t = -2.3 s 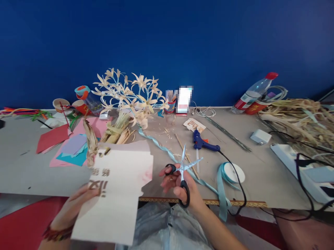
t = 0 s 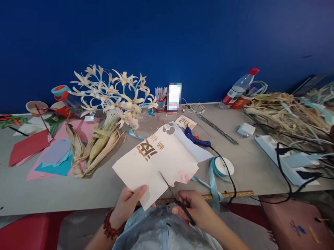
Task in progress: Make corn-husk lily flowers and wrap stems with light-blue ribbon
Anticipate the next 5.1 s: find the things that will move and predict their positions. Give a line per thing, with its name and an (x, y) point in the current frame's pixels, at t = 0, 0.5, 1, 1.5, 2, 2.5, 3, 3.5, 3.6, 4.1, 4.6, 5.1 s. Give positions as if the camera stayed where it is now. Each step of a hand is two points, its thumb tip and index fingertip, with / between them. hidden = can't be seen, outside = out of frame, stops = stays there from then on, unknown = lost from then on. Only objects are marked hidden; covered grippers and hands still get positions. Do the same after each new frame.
black-handled scissors: (175, 197) (175, 197) (175, 197) (174, 194) (175, 200) (173, 196) (174, 194) (174, 193) (174, 193) (173, 193) (170, 190) (164, 183)
large white cardboard sheet with gold characters: (159, 161) (161, 164) (167, 169) (166, 168) (157, 165) (161, 174) (162, 175) (162, 175) (161, 175) (163, 177) (160, 180) (157, 178)
left hand: (148, 185)/(152, 200) (150, 187)/(153, 208) (153, 190)/(156, 212) (151, 190)/(154, 206) (142, 177)/(142, 171) (144, 182)/(145, 173) (148, 187)/(150, 178) (147, 186)/(148, 178) (147, 186)/(149, 178) (150, 190)/(151, 178) (150, 192)/(152, 181) (149, 192)/(150, 181)

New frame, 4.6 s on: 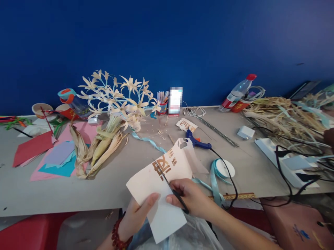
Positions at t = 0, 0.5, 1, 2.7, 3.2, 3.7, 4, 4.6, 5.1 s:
black-handled scissors: (173, 191) (167, 184) (161, 179) (218, 164) (172, 173) (161, 165) (172, 156) (165, 166) (164, 163)
large white cardboard sheet with gold characters: (166, 179) (162, 177) (175, 161) (29, 133) stops
small white cardboard rectangle: hidden hidden (142, 190) (133, 178) (140, 173) (139, 175) (146, 174) (150, 174) (141, 170)
left hand: (154, 193)/(155, 182) (152, 193)/(153, 182) (142, 182)/(142, 181) (83, 155)/(86, 146) (138, 181)/(141, 162) (126, 160)/(123, 155) (136, 155)/(132, 151) (141, 156)/(139, 154) (133, 151)/(130, 149)
right hand: (164, 204)/(180, 199) (159, 199)/(176, 195) (157, 189)/(169, 190) (203, 169)/(206, 167) (172, 182)/(178, 180) (164, 174)/(169, 169) (174, 164)/(178, 159) (166, 170)/(169, 161) (169, 167)/(170, 164)

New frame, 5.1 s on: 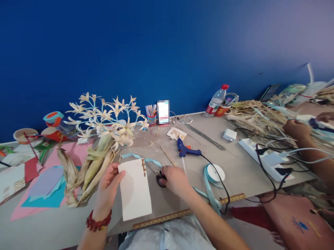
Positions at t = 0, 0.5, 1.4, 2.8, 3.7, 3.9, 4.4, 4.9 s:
black-handled scissors: (159, 176) hidden hidden (148, 167) stops
small white cardboard rectangle: (135, 189) (157, 190) (159, 201) (158, 204) (155, 201) (155, 202) (159, 199) (157, 192)
left hand: (126, 170)/(123, 168) (148, 171)/(145, 172) (149, 173)/(153, 170) (148, 173)/(150, 178) (150, 175)/(149, 182) (150, 175)/(148, 185) (145, 173)/(149, 177) (148, 177)/(147, 168)
right hand: (164, 180)/(165, 177) (162, 166)/(161, 169) (160, 170)/(158, 168) (155, 170)/(161, 179) (154, 174)/(159, 182) (154, 174)/(160, 182) (157, 167)/(163, 178) (159, 181)/(164, 183)

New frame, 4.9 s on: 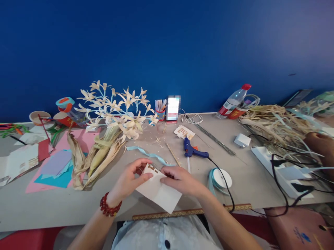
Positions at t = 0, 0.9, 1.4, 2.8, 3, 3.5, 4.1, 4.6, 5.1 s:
small white cardboard rectangle: (159, 190) (159, 194) (153, 183) (148, 182) (147, 181) (146, 178) stops
left hand: (151, 174)/(151, 164) (147, 178)/(147, 177) (133, 191)/(139, 182) (132, 197)/(141, 192) (135, 195)/(139, 193) (135, 187)/(136, 192) (130, 191)/(131, 193) (131, 186)/(131, 189) (127, 187)/(129, 189)
right hand: (162, 179)/(167, 182) (161, 181)/(163, 185) (158, 171)/(158, 173) (153, 192)/(155, 193) (151, 194)/(151, 193) (144, 188)/(145, 190) (150, 194)/(153, 192) (151, 188)/(154, 191) (156, 188)/(159, 190)

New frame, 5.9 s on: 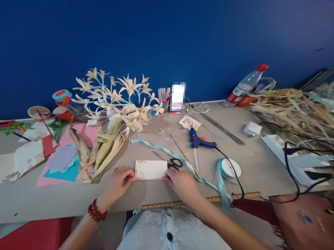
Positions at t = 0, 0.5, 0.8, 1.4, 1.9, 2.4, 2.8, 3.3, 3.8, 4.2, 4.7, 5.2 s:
small white cardboard rectangle: (151, 169) (148, 171) (162, 174) (170, 168) (172, 181) (170, 191) (171, 186) (175, 185) (180, 182) (179, 173) (178, 173) (178, 165)
left hand: (136, 176)/(134, 180) (125, 177)/(130, 177) (140, 165)/(143, 157) (164, 164)/(166, 169) (169, 176)/(164, 185) (174, 178)/(167, 188) (171, 175)/(166, 183) (164, 173)/(156, 182) (163, 170)/(154, 178) (163, 160)/(162, 166) (164, 157)/(165, 157) (162, 157)/(162, 150)
right hand: (166, 176)/(169, 177) (169, 173)/(169, 177) (168, 169)/(173, 173) (173, 175)/(170, 169) (177, 174)/(176, 174) (175, 178)/(180, 179) (178, 173)/(181, 178) (187, 167)/(187, 174) (195, 166)/(198, 176) (197, 165)/(192, 161) (195, 162)/(191, 163) (199, 159)/(194, 159)

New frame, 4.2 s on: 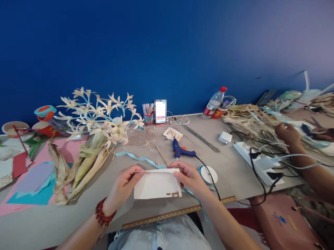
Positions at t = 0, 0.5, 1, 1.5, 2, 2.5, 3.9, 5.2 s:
small white cardboard rectangle: (158, 183) (157, 183) (158, 176) (149, 178) (136, 184) (132, 187) (132, 184) (130, 184)
left hand: (143, 171)/(143, 177) (144, 169)/(146, 169) (142, 168)/(144, 162) (137, 183)/(130, 163) (126, 196)/(134, 190) (124, 200)/(130, 197) (130, 192)/(130, 196) (118, 193)/(116, 198)
right hand: (172, 173)/(170, 171) (172, 171)/(170, 173) (176, 168)/(173, 168) (165, 174)/(164, 165) (151, 196)/(153, 191) (148, 196)/(146, 197) (146, 188)/(144, 192) (139, 190)/(140, 192)

